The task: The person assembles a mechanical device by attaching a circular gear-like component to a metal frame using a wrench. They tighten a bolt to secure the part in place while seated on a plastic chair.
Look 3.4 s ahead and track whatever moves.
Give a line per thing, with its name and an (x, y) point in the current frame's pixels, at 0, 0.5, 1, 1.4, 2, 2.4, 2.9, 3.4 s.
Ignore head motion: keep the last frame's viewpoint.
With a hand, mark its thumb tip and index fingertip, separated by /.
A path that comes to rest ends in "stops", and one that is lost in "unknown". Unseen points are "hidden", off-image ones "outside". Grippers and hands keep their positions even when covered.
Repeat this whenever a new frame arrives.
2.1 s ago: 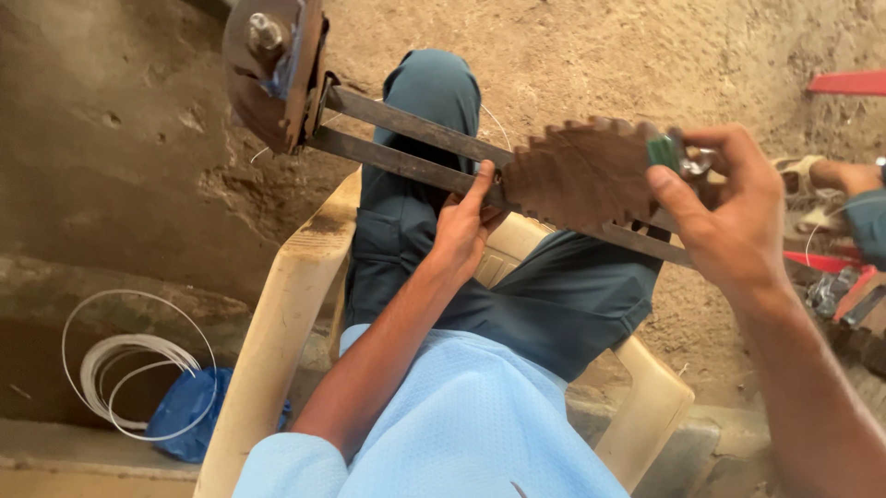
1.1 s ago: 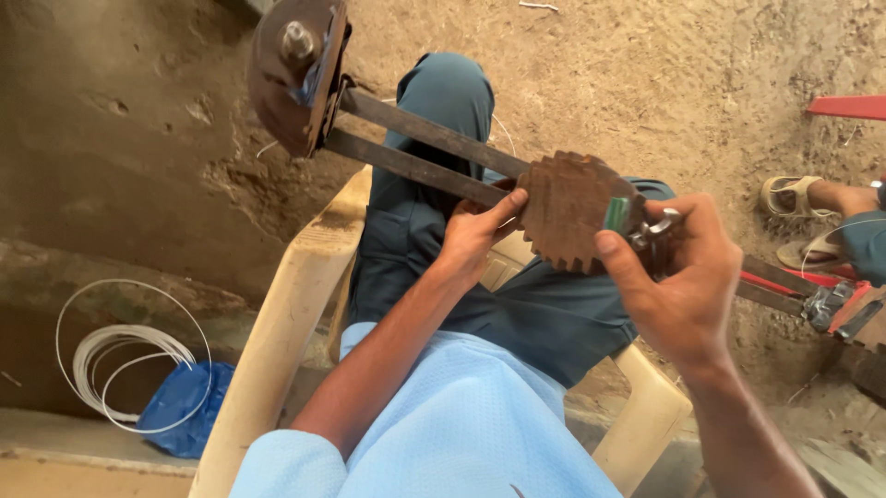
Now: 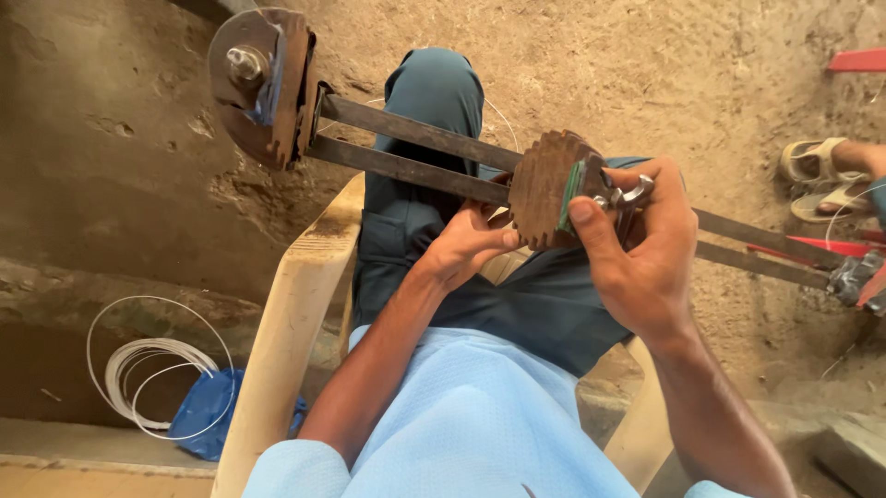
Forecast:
rusty gear-like disc stack: (556, 191) (550, 188) (549, 190) (568, 206) (563, 205) (562, 207) stops
small steel wrench: (633, 198) (629, 192) (626, 195) (669, 209) (684, 211) (664, 198) (601, 224) (601, 228)
left hand: (515, 235)/(517, 173) (517, 240)/(526, 183) (517, 245)/(515, 176) (517, 249)/(510, 182) (511, 248)/(507, 184) (511, 250)/(507, 186) (514, 253)/(509, 182) (520, 251)/(513, 180)
right hand: (581, 197)/(607, 188) (576, 189)/(604, 186) (576, 196)/(602, 191) (671, 221)/(645, 187) (640, 227)/(653, 217) (616, 231)/(642, 201) (555, 283)/(615, 205) (567, 254)/(614, 212)

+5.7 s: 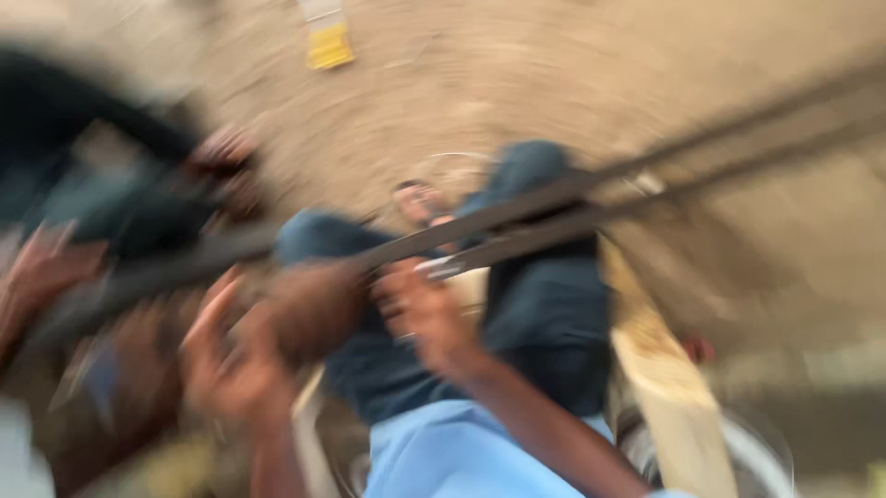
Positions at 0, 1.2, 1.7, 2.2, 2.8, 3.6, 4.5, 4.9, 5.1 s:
long twin-rail metal frame: (595, 196) (345, 297) (328, 247) (380, 212) (381, 215) (340, 243) (407, 209) (415, 207) (418, 199)
rusty gear-like disc stack: (313, 310) hidden (265, 262) (285, 263) (278, 270) (276, 270) (315, 243) (322, 256) (317, 253)
small steel wrench: (435, 268) hidden (366, 289) (381, 287) (365, 299) (349, 308) (383, 282) stops
left hand: (256, 299)/(232, 275) (220, 305)/(220, 302) (138, 341)/(115, 341) (143, 330)/(115, 333) (154, 317)/(123, 319) (184, 334)/(161, 313) (184, 308)/(174, 274) (199, 317)/(181, 302) (199, 315)/(182, 303)
right hand: (397, 277)/(389, 280) (313, 285)/(305, 254) (346, 235)/(331, 228) (366, 232)/(353, 242) (356, 242)/(343, 248) (311, 253)/(307, 234) (369, 237)/(357, 239) stops

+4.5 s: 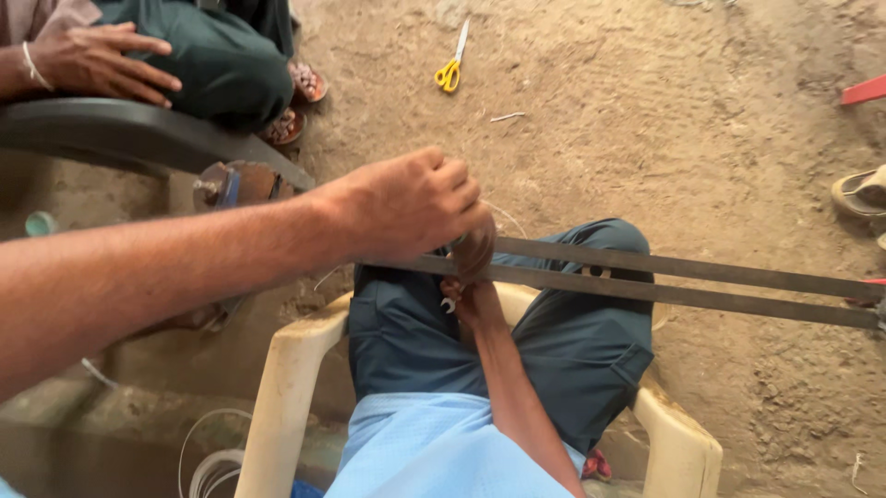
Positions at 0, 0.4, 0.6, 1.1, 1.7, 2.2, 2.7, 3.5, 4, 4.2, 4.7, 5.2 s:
long twin-rail metal frame: (568, 267) (572, 269) (574, 266) (576, 269) (576, 272) (572, 273) (570, 271) (575, 268) (577, 249) (577, 248) (590, 260) (579, 268)
rusty gear-like disc stack: (475, 242) (472, 254) (468, 250) (462, 249) (463, 257) (463, 249) (456, 241) (489, 234) (481, 236) (477, 237) (459, 249) (449, 248)
small steel wrench: (450, 303) (444, 306) (444, 303) (445, 306) (445, 306) (442, 307) (439, 303) (453, 304) (467, 290) (465, 290) (457, 296) (448, 303)
left hand: (448, 225)/(460, 199) (459, 239)/(453, 220) (459, 237)/(451, 221) (442, 243)/(440, 230) (444, 261)/(450, 240) (442, 232)/(437, 215) (455, 221)/(427, 217) (496, 216)/(519, 186) (444, 239)/(472, 219) (442, 240)/(468, 217) (458, 241)/(470, 216) (453, 237)/(444, 214)
right hand: (466, 263)/(455, 258) (462, 263)/(456, 260) (461, 263)/(454, 261) (476, 253)/(452, 250) (468, 257)/(449, 259) (462, 258)/(451, 262) (462, 255)/(452, 258) (472, 258)/(456, 261) (469, 257)/(472, 235) (484, 247)/(472, 234) (464, 245)/(459, 217) (475, 252)/(467, 226)

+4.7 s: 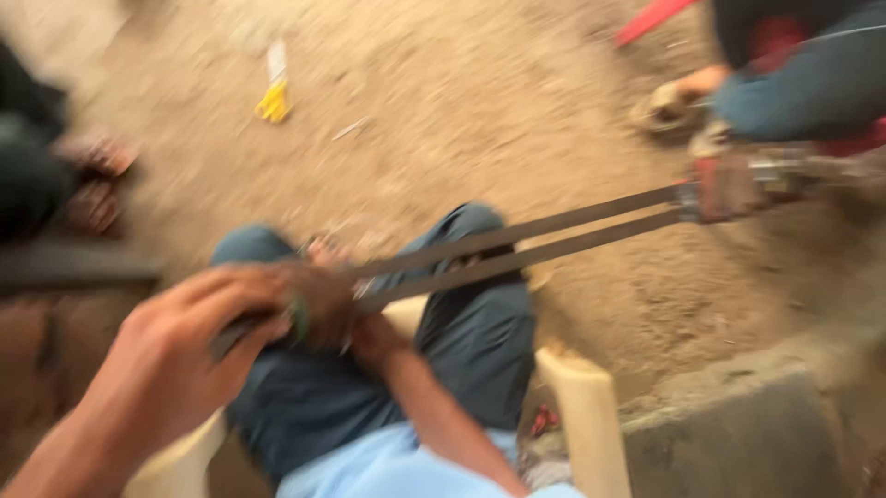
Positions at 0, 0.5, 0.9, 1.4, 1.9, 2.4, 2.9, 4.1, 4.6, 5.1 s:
long twin-rail metal frame: (450, 264) (446, 273) (418, 269) (405, 264) (406, 266) (415, 261) (421, 258) (438, 259) stops
rusty gear-like disc stack: (318, 304) (311, 305) (328, 288) (320, 280) (323, 288) (327, 284) (328, 279) (334, 285) stops
small steel wrench: (351, 335) (344, 347) hidden hidden hidden (334, 331) (340, 328) (358, 334) stops
left hand: (289, 321)/(291, 291) (286, 315)/(264, 297) (313, 326)/(277, 294) (319, 318)/(275, 290) (304, 318)/(283, 299) (308, 313)/(298, 293) (311, 306)/(289, 292) (304, 314)/(292, 293) stops
right hand: (334, 287)/(320, 259) (352, 286)/(335, 262) (302, 298)/(297, 271) (319, 282)/(314, 251) (291, 289)/(294, 258) (317, 285)/(311, 247) (323, 277)/(314, 247) (364, 278)/(345, 276) stops

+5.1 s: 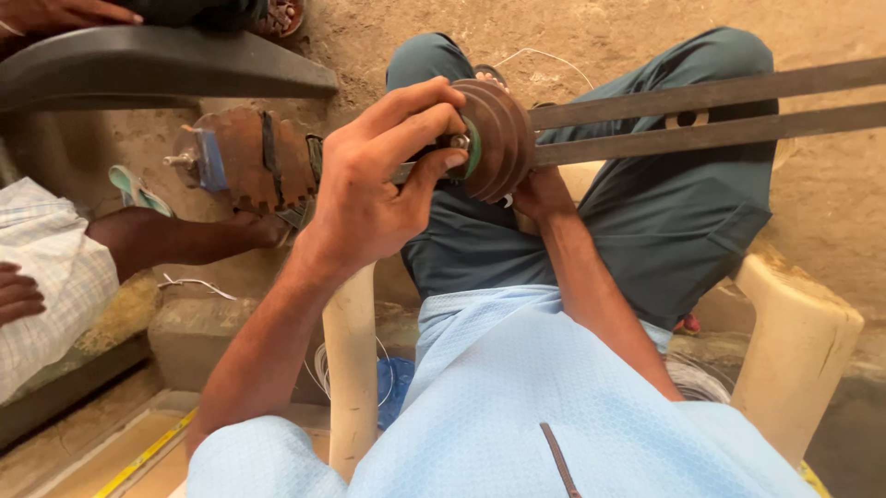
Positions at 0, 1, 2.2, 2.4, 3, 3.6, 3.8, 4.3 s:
long twin-rail metal frame: (648, 125) (650, 130) (663, 152) (679, 141) (675, 129) (676, 129) (669, 134) (666, 134)
rusty gear-like disc stack: (491, 141) (494, 154) (488, 159) (494, 149) (500, 150) (504, 154) (490, 160) (487, 160)
small steel wrench: (508, 201) hidden (498, 208) (503, 194) (552, 149) (553, 153) (547, 159) (545, 159)
left hand: (459, 151)/(455, 125) (475, 156)/(460, 128) (479, 166)/(469, 162) (506, 146)/(464, 140) (459, 168)/(461, 142) (473, 169)/(476, 140) (480, 160)/(460, 136) (479, 186)/(458, 148)
right hand: (527, 134)/(500, 128) (523, 146)/(501, 122) (522, 149)/(497, 133) (513, 165)/(503, 140) (546, 133)/(517, 103) (555, 150)/(530, 113) (542, 155)/(522, 143) (538, 159)/(525, 146)

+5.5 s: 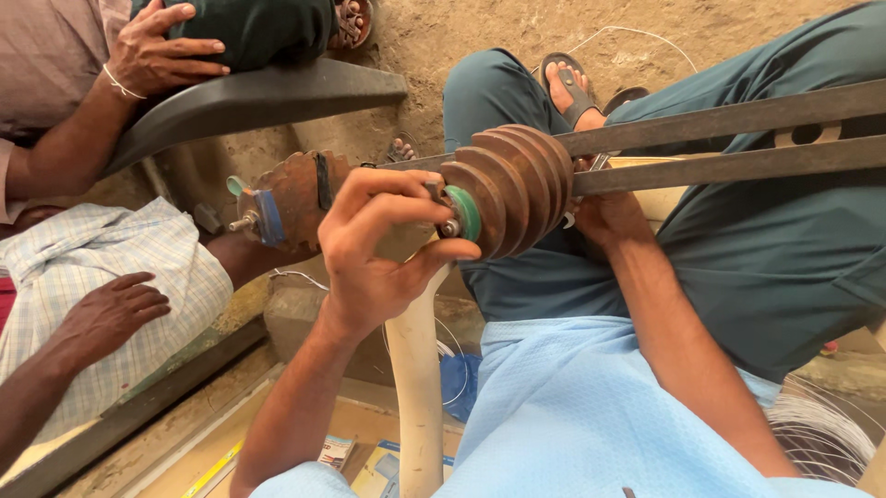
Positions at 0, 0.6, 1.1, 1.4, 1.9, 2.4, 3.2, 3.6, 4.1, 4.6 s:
rusty gear-like disc stack: (509, 191) (503, 187) (515, 188) (522, 185) stops
small steel wrench: (597, 165) (593, 162) (591, 165) (553, 230) (555, 229) (556, 222) (557, 225) stops
left hand: (477, 254)/(436, 223) (470, 235)/(447, 209) (495, 239)/(458, 194) (514, 235)/(476, 186) (517, 235)/(469, 187) (511, 227)/(499, 189) (515, 234)/(476, 191) (493, 215)/(506, 191) (507, 223)/(480, 204) (500, 232)/(483, 192)
right hand: (592, 161)/(568, 150) (602, 160)/(569, 151) (571, 137)/(551, 82) (554, 138)/(541, 92) (571, 136)/(547, 91) (570, 133)/(559, 90) (576, 133)/(555, 95) (579, 132)/(553, 101) (558, 139)/(547, 91) (576, 142)/(542, 119)

